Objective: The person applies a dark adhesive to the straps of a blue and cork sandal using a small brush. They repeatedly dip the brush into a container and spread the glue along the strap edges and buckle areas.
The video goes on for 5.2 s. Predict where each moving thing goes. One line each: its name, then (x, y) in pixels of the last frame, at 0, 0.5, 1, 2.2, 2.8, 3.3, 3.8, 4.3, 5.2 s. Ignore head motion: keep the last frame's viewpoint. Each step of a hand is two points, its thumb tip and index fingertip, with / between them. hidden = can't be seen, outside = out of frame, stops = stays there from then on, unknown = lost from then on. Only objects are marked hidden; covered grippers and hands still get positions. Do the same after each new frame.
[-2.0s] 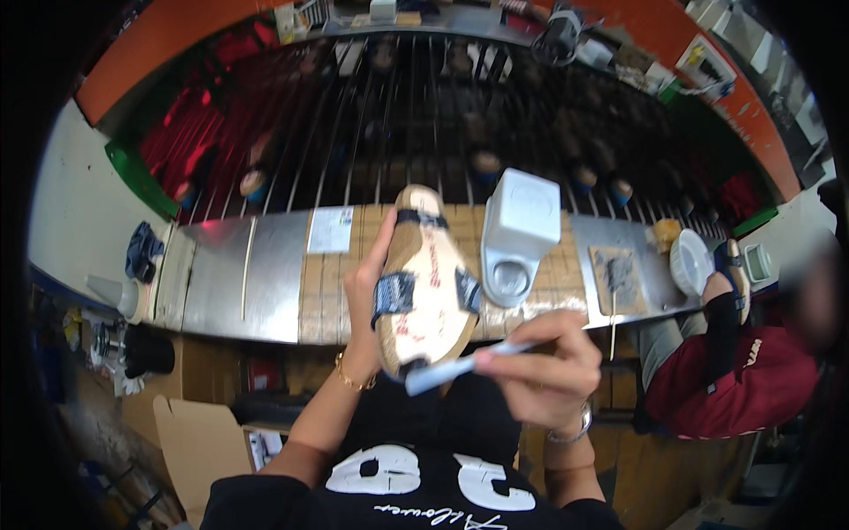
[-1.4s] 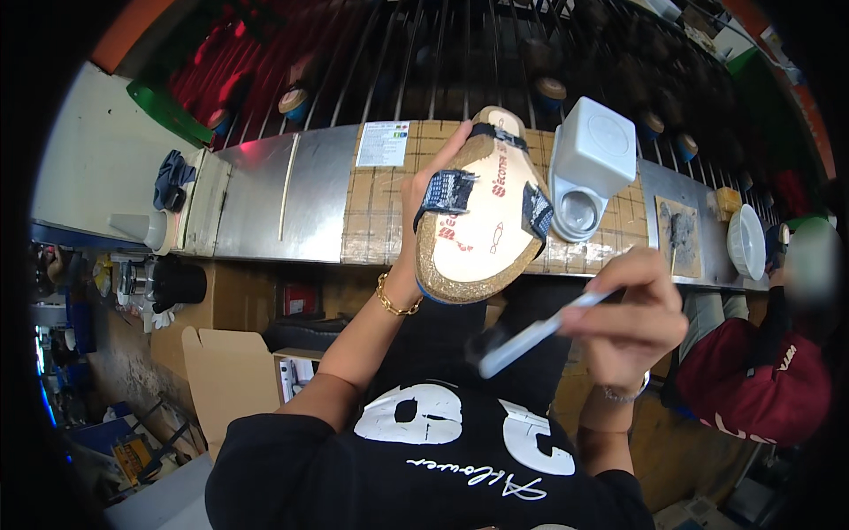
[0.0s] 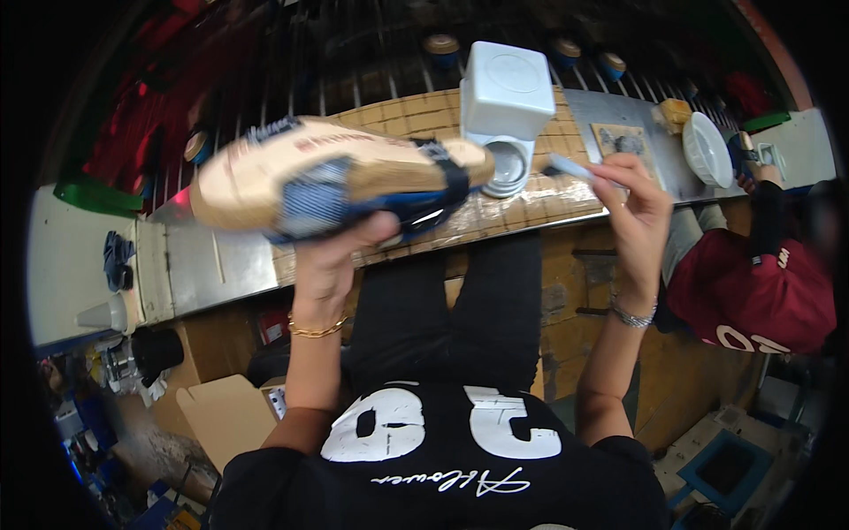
small white-handled glue brush: (577, 170) (537, 177) (529, 184) (532, 212) (503, 186) (492, 182) (491, 172) (500, 177) (484, 266)
cork sandal on blue last: (342, 183) (349, 222) (442, 223) (457, 227) (429, 222) (422, 215) (414, 216) (441, 237) (418, 233)
left hand: (365, 222)/(332, 152) (270, 175)/(388, 144) (347, 182)/(458, 170) (358, 251)/(478, 207) (301, 170)/(452, 140) (327, 175)/(458, 148) (324, 179)/(450, 149) (323, 160)/(468, 138) (286, 156)/(429, 115)
right hand: (588, 181)/(587, 165) (552, 175)/(551, 178) (560, 195)/(574, 170) (574, 211)/(574, 182) (535, 190)/(534, 164) (546, 224)/(549, 197) (547, 205)/(553, 180) (534, 175)/(533, 150) (531, 249)/(512, 226)

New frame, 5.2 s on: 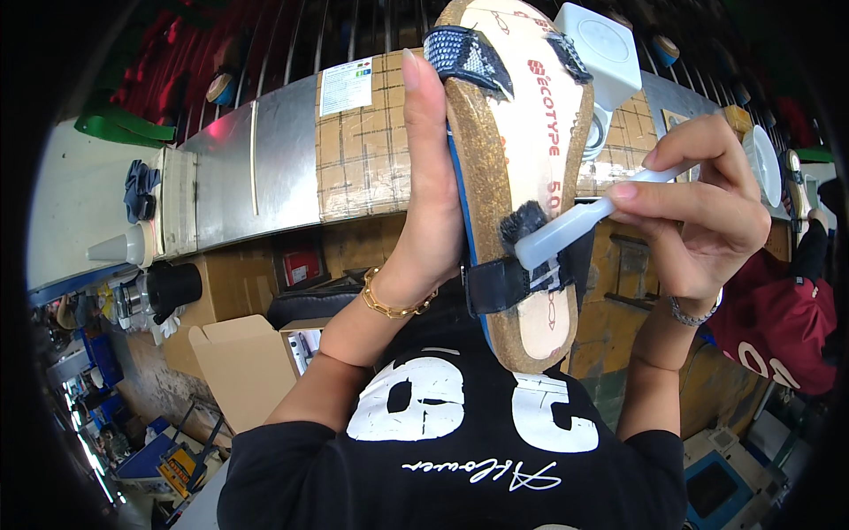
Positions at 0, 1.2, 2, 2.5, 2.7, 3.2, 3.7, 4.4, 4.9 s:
small white-handled glue brush: (578, 221) (579, 284) (547, 203) (549, 267) (560, 213) (545, 303) (553, 309) (559, 300) (562, 51)
cork sandal on blue last: (517, 172) (494, 187) (402, 120) (402, 118) (413, 119) (454, 139) (494, 175) (497, 170) (505, 155)
left hand: (389, 51)/(531, 57) (311, 87)/(507, 48) (260, 105)/(353, 31) (258, 106)/(360, 26) (268, 88)/(383, 22) (356, 37)/(474, 41) (423, 41)/(523, 42) (431, 38)/(522, 57) (420, 40)/(521, 65)
right hand: (623, 213)/(621, 183) (624, 281)/(611, 251) (589, 213)/(597, 187) (589, 283)/(582, 250) (588, 242)/(594, 213) (580, 278)/(576, 259) (579, 274)/(580, 261) (573, 276)/(573, 252) (603, 95)/(601, 74)

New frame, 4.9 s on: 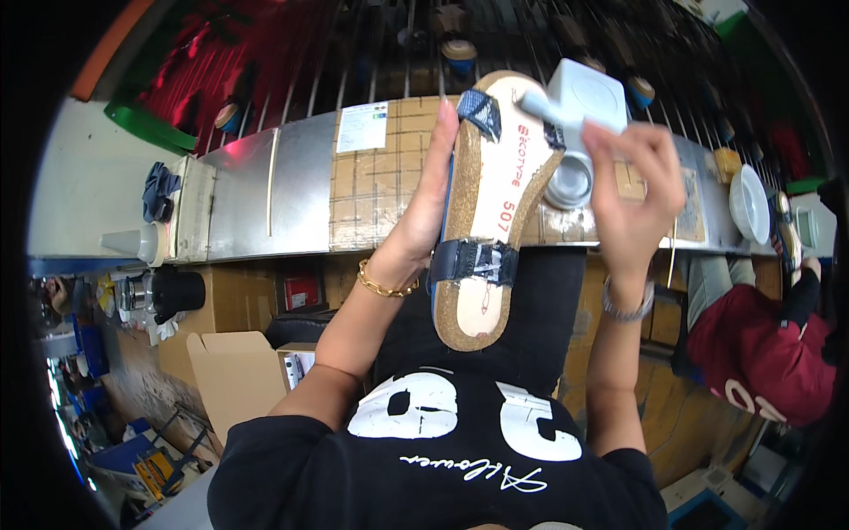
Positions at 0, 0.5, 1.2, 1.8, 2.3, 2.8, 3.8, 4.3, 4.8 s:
small white-handled glue brush: (550, 114) (626, 208) (553, 189) (587, 184) (587, 191) (626, 172) (614, 204) (609, 243) (596, 256)
cork sandal on blue last: (494, 205) (308, 58) (307, 81) stops
cork sandal on blue last: (458, 49) (458, 49) (437, 30) (420, 115) (375, 174) (497, 248) (541, 244) (539, 248) (525, 226)
left hand: (432, 102)/(516, 124) (286, 63)/(330, 59) (474, 48)/(436, 27) (402, 91)/(429, 91) (446, 171)/(385, 88) (506, 221)/(462, 160) (521, 236)/(495, 159) (522, 236)/(491, 153) (520, 220)/(471, 138)
right hand: (584, 153)/(582, 135) (631, 224)/(633, 212) (568, 204)/(562, 186) (609, 199)/(610, 187) (608, 198)/(608, 195) (638, 194)/(646, 175) (643, 216)/(655, 191) (641, 249)/(648, 220) (622, 248)/(629, 220)

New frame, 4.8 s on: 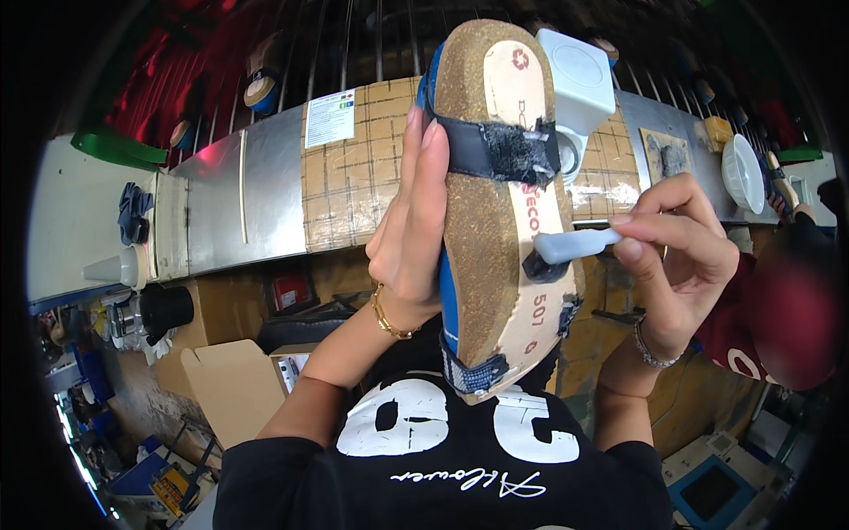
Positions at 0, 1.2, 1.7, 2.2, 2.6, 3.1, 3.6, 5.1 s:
small white-handled glue brush: (581, 244) (564, 298) (564, 307) (539, 303) (530, 148) (527, 234) (543, 273) (509, 351)
cork sandal on blue last: (501, 212) (489, 216) (491, 217) (486, 205) (470, 197) (473, 183) (478, 191) (471, 180)
left hand: (495, 207)/(429, 125) (491, 181)/(417, 113) (486, 169)/(409, 108) (481, 166)/(406, 102) (474, 152)/(386, 83) (448, 134)/(377, 69) (456, 135)/(396, 62) (426, 130)/(366, 63)
right hand: (610, 233)/(615, 202) (590, 295)/(601, 271) (585, 303)/(596, 273) (587, 301)/(580, 267) (579, 163)/(577, 143) (571, 249)/(580, 221) (568, 269)/(588, 248) (548, 318)/(548, 316)

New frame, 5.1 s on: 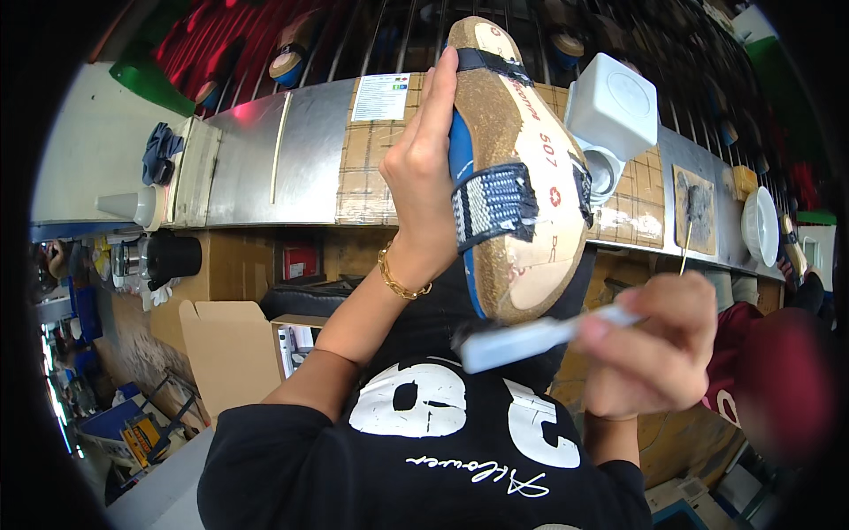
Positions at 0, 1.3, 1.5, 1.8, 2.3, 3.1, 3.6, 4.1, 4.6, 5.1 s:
small white-handled glue brush: (537, 338) (563, 304) (564, 283) (643, 185) (611, 193) (622, 196) (645, 187) (637, 208) (637, 243) (618, 175)
cork sandal on blue last: (517, 179) (481, 208) (475, 213) (441, 150) (439, 184) (572, 221) (570, 222) (573, 228) (575, 234) (555, 218)
left hand: (483, 124)/(445, 50) (511, 175)/(496, 98) (508, 171)/(494, 98) (455, 198)/(454, 128) (368, 110)/(483, 109) (496, 166)/(581, 205) (510, 183)/(573, 229) (505, 170)/(581, 224) (519, 170)/(592, 221) (469, 104)/(588, 144)
right hand: (573, 315)/(583, 307) (579, 297)/(593, 277) (580, 291)/(592, 266) (655, 215)/(656, 202) (628, 197)/(625, 198) (641, 223)/(667, 202) (657, 217)/(691, 199) (668, 227)/(689, 206) (665, 255)/(679, 233) (643, 206)/(659, 178)

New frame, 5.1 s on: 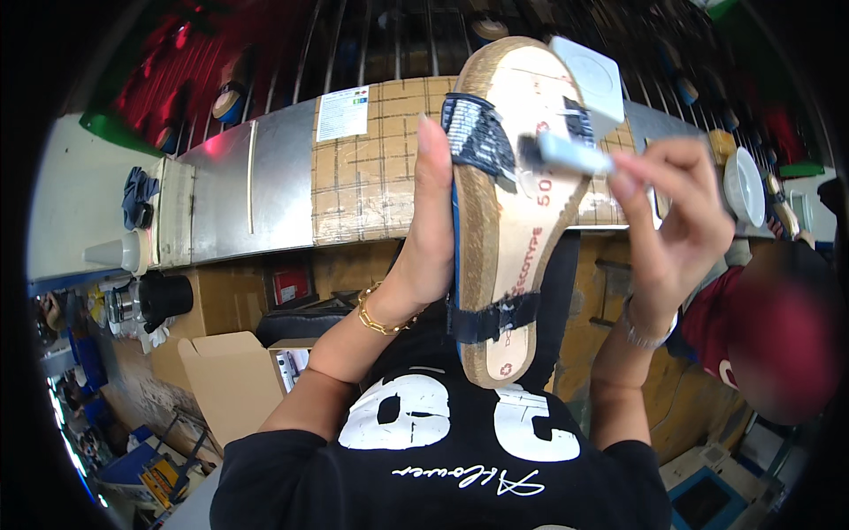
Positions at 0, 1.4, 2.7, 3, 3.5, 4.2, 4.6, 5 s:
small white-handled glue brush: (578, 156) (569, 207) (524, 237) (538, 236) (535, 256) (545, 251) (513, 291) (501, 291)
cork sandal on blue last: (515, 209) (519, 227) (462, 195) (468, 197) (465, 202) (414, 171) (374, 163) (408, 169)
left hand: (405, 109)/(545, 129) (393, 96)/(543, 111) (328, 104)/(466, 85) (337, 104)/(449, 80) (316, 110)/(454, 78) (348, 143)/(289, 102) (331, 171)/(229, 154) (278, 122)/(367, 71)
right hand: (610, 185)/(621, 153) (595, 208)/(602, 186) (567, 245)/(568, 221) (576, 241)/(576, 214) (577, 253)/(562, 226) (577, 254)/(582, 224) (565, 311)/(545, 277) (550, 297)/(531, 274)

